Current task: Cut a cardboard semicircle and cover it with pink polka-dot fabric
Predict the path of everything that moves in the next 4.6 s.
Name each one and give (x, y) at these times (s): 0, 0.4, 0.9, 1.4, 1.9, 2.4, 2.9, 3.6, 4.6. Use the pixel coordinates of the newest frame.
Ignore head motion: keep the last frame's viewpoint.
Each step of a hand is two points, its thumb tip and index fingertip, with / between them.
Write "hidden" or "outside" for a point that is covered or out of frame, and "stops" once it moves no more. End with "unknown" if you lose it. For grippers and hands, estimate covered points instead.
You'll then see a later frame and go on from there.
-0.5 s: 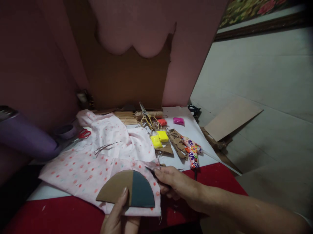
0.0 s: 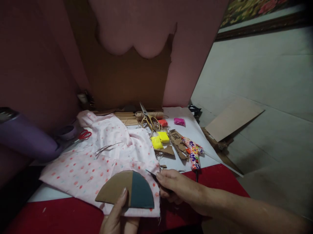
brown and teal cardboard semicircle: (127, 190) (128, 190) (127, 191) (128, 191) (127, 192) (128, 192) (127, 194) (126, 196) (126, 199)
dark thread snips: (156, 177) (154, 176) (154, 175) (152, 175) (152, 174) (152, 174) (149, 174) (146, 173) (142, 171)
left hand: (130, 191)/(123, 174) (132, 189)/(125, 174) (130, 190)/(122, 175) (130, 189)/(122, 175) (129, 191)/(121, 176) (131, 190)/(122, 177) (131, 192)/(122, 178) (130, 194)/(122, 180) (130, 195)/(123, 181)
right hand: (153, 171)/(163, 190) (150, 171)/(160, 186) (152, 169)/(162, 188) (149, 172)/(162, 183) (150, 170)/(161, 182) (149, 170)/(161, 181) (147, 172)/(159, 180) (145, 172)/(157, 180) (139, 170)/(152, 175)

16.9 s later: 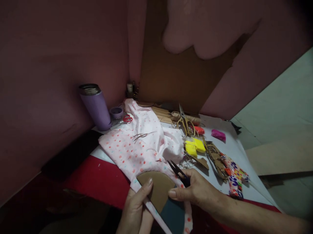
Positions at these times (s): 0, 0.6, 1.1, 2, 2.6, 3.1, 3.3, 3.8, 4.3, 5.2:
dark thread snips: (180, 174) (166, 162) (160, 164) (153, 163) (153, 165) (153, 166) (153, 165) (152, 167) stops
left hand: (152, 178)/(155, 169) (151, 180)/(147, 166) (152, 181)/(148, 168) (152, 181)/(147, 165) (152, 181)/(148, 167) (152, 181)/(148, 166) (153, 182)/(151, 168) (153, 182)/(150, 166) (153, 183)/(151, 166) (155, 183)/(153, 167)
right hand: (170, 199)/(170, 190) (169, 158)/(178, 172) (160, 161)/(176, 176) (152, 160)/(164, 167) (152, 163)/(167, 167) (151, 164)/(163, 167) (151, 166)/(164, 167) (151, 166)/(163, 167) (152, 166)/(164, 168) (150, 168)/(161, 168)

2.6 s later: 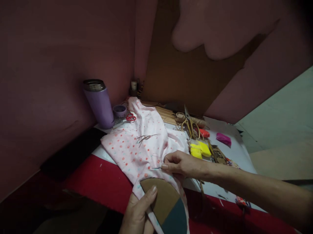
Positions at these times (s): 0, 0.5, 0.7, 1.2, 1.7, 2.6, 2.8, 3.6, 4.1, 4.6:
dark thread snips: (159, 168) (158, 169) (158, 169) (157, 171) (157, 171) (156, 172) (156, 172) (153, 172) stops
left hand: (158, 186)/(152, 169) (158, 186)/(152, 169) (158, 187)/(155, 171) (159, 187)/(154, 168) (159, 189)/(155, 169) (161, 189)/(158, 170) (160, 190)/(160, 178) (161, 191)/(156, 172) (161, 191)/(158, 171) (161, 192)/(164, 187)
right hand: (158, 166)/(173, 171) (157, 168)/(169, 171) (156, 169)/(170, 171) (157, 170)/(169, 171) (158, 170)/(170, 172) (156, 172)/(167, 172) (158, 171)/(169, 170) (154, 171)/(165, 171) stops

